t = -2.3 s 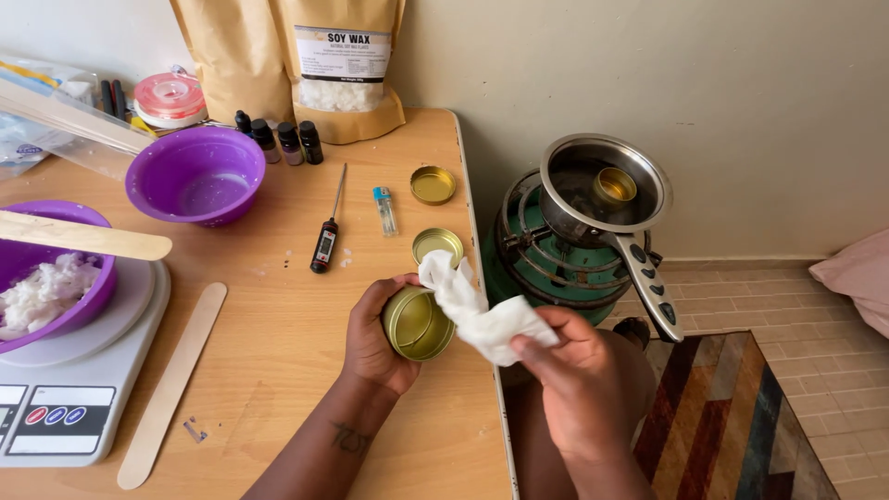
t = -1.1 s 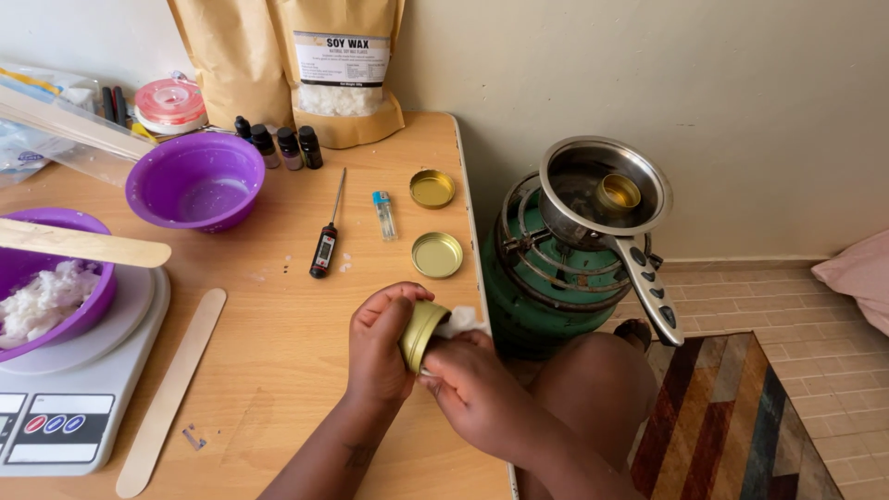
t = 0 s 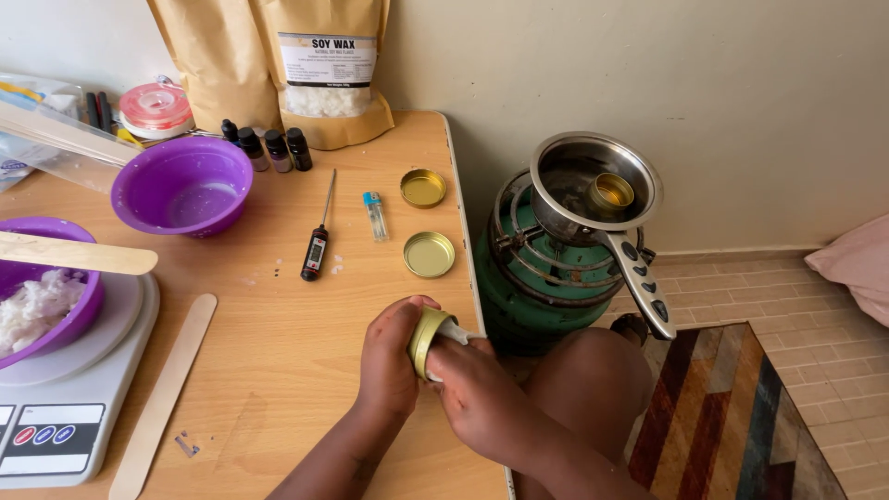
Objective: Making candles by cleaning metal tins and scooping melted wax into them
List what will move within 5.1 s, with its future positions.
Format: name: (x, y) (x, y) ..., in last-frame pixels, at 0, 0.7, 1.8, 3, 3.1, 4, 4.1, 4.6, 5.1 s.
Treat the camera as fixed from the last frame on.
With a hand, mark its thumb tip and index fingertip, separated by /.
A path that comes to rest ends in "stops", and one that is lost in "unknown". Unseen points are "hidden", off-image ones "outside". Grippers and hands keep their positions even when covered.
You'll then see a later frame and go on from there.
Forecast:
gold metal tin: (433, 344) (441, 335) (456, 318) (415, 322) (426, 324) (448, 318) (451, 314) (422, 294) (435, 315)
white paper tissue: (454, 336) (477, 323) (480, 341) (526, 319) (523, 309) (479, 300) (483, 299) (460, 313) (447, 280)
left hand: (417, 305)/(436, 318) (439, 295)/(458, 320) (427, 301)/(454, 295) (391, 282)/(427, 291) (400, 280)/(436, 295) (446, 308)/(443, 283) (451, 343)/(441, 303) (409, 312)/(402, 350) (424, 323)/(422, 360)
right hand: (448, 382)/(421, 377) (485, 378)/(440, 361) (454, 359)/(447, 316) (558, 328)/(544, 292) (543, 349)/(529, 283) (481, 312)/(479, 288) (489, 309)/(487, 287) (496, 324)/(489, 294) (465, 317)/(447, 287)

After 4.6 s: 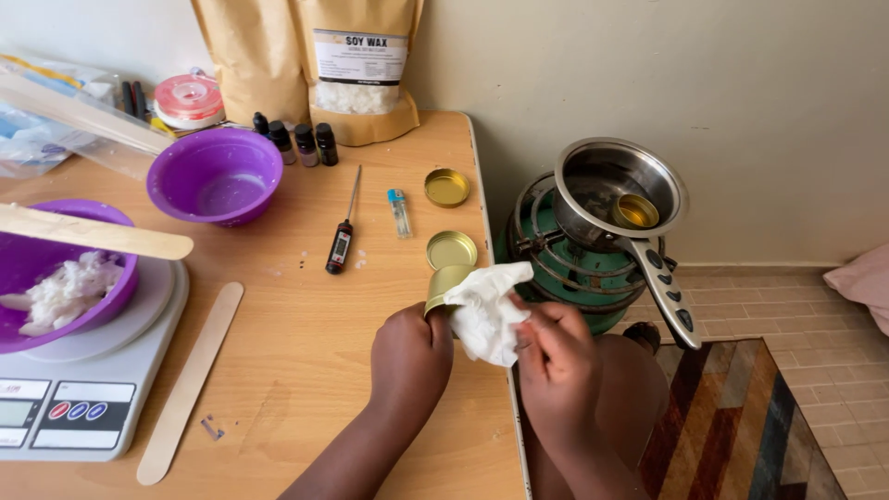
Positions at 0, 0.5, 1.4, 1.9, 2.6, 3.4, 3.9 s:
gold metal tin: (447, 292) (459, 314) (486, 319) (524, 391) (503, 351) (512, 332) (486, 353)
white paper tissue: (488, 312) (479, 279) (551, 314) (518, 360) (534, 392) (540, 336) (512, 341)
left hand: (434, 310)/(426, 347) (448, 321)/(445, 358) (461, 321)/(452, 361) (494, 369)/(489, 374) (468, 351)/(456, 358) (506, 332)/(478, 372) (479, 307)/(456, 349)
right hand: (523, 326)/(519, 296) (494, 317)/(480, 287) (542, 314)/(552, 289) (531, 335)/(487, 362) (519, 304)/(499, 338) (560, 340)/(535, 292) (498, 360)/(484, 308)

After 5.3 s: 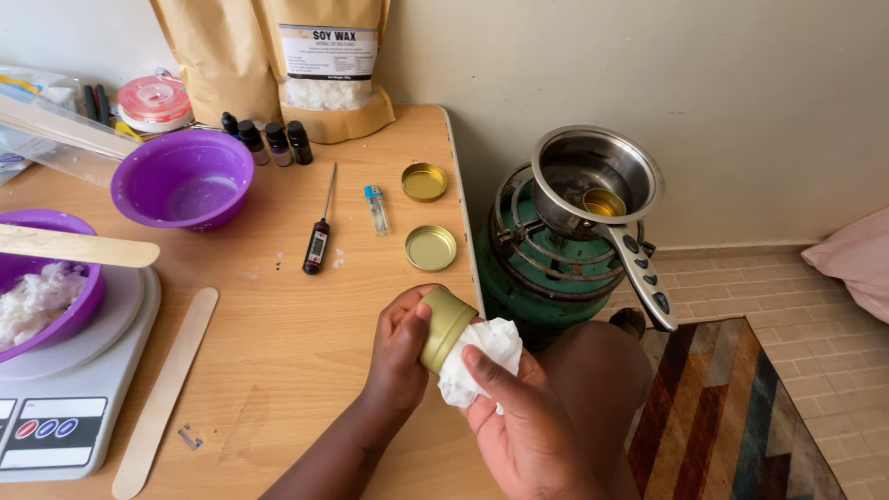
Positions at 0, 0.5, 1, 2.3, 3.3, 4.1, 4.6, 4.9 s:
gold metal tin: (444, 331) (457, 340) (463, 337) (455, 340) (427, 331) (433, 335) (438, 324) (435, 336)
white paper tissue: (481, 360) (497, 362) (511, 356) (453, 385) (430, 345) (453, 333) (452, 331) (459, 326)
left hand: (433, 306)/(448, 322) (448, 318)/(454, 319) (467, 318)/(471, 313) (441, 305)/(455, 309) (410, 300)/(436, 297) (419, 295)/(442, 298) stops
right hand: (470, 351)/(468, 319) (449, 365)/(488, 337) (483, 350)/(505, 331) (492, 384)/(464, 383) (451, 408)/(415, 351) (461, 412)/(425, 370) (438, 384)/(438, 337) (432, 380)/(430, 359)

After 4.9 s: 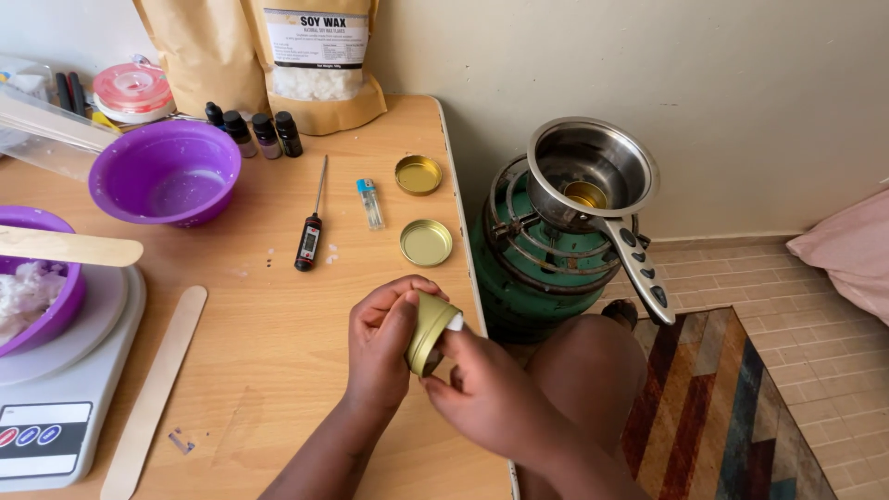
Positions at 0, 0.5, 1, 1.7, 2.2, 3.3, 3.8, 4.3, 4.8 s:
gold metal tin: (431, 335) (407, 315) (425, 321) (418, 321) (422, 320) (444, 321) (450, 320) (468, 341) (506, 335)
white paper tissue: (454, 324) (525, 297) (503, 325) (424, 329) (440, 364) (468, 377) (493, 319) (529, 329) (524, 278)
left hand: (415, 297)/(435, 297) (376, 272)/(412, 278) (400, 278)/(427, 282) (395, 279)/(420, 289) (401, 287)/(422, 287) (450, 335)/(449, 275) (434, 287)/(435, 320) (412, 295)/(465, 290) (475, 338)/(477, 335)
right hand: (427, 379)/(425, 358) (546, 332)/(536, 288) (510, 333)/(519, 307) (459, 336)/(429, 320) (426, 369)/(424, 320) (456, 354)/(449, 352) (466, 373)/(449, 355) (500, 352)/(502, 343) (545, 280)/(533, 274)

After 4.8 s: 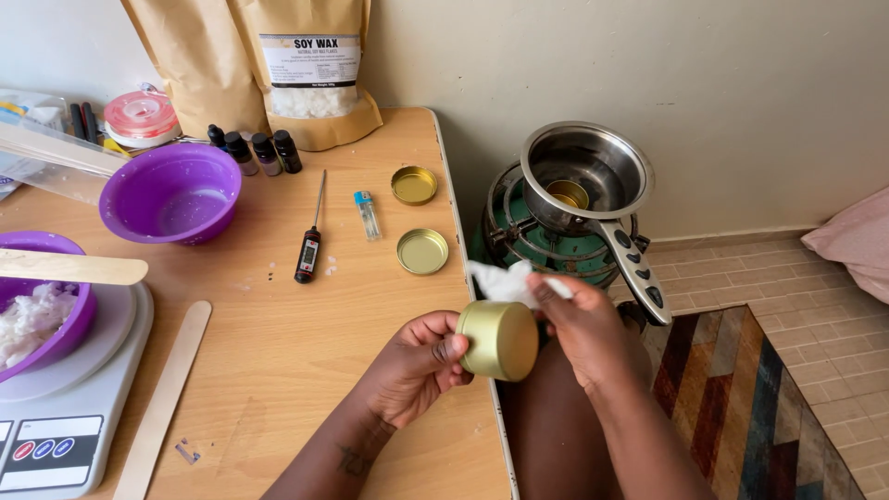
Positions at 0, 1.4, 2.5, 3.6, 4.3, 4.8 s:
gold metal tin: (497, 340) (466, 287) (448, 285) (450, 274) (571, 167) (590, 170)
white paper tissue: (511, 283) (480, 333) (513, 317) (378, 335) stops
left hand: (466, 343)/(469, 340) (449, 322)/(461, 323) (412, 298)/(410, 303) (416, 322)/(451, 300) (468, 339)/(485, 309) (476, 333)/(496, 325)
right hand: (535, 285)/(526, 279) (490, 321)/(466, 309) (531, 316)/(533, 293) (500, 278)/(485, 251) (600, 169)/(603, 153) (596, 177)/(581, 153)

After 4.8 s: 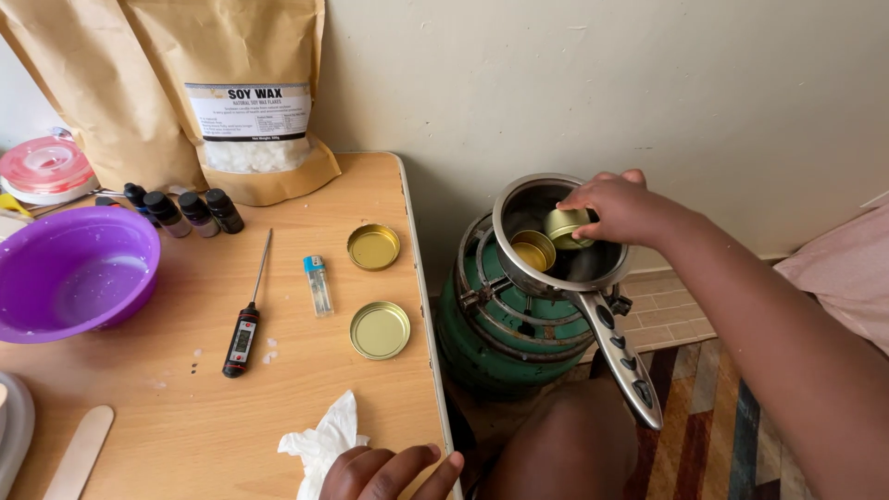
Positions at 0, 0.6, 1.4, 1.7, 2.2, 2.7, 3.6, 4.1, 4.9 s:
white paper tissue: (324, 444) (324, 444) (346, 494) (380, 457) (418, 409) (408, 410) (421, 421) outside (406, 453)
left hand: (435, 457)/(458, 454) (306, 405)/(307, 374) (355, 456)/(355, 450) (269, 408)/(338, 404) (270, 419)/(416, 401) (285, 417)/(427, 403) (263, 404)/(391, 391) (264, 408)/(394, 378) (280, 403)/(401, 402)
right hand: (575, 237)/(560, 208) (527, 358)/(519, 349) (358, 498)/(379, 432) (381, 458)/(393, 448) (431, 412)/(424, 381) (439, 435)/(423, 390) (424, 434)/(437, 394) outside (428, 456)/(404, 424)

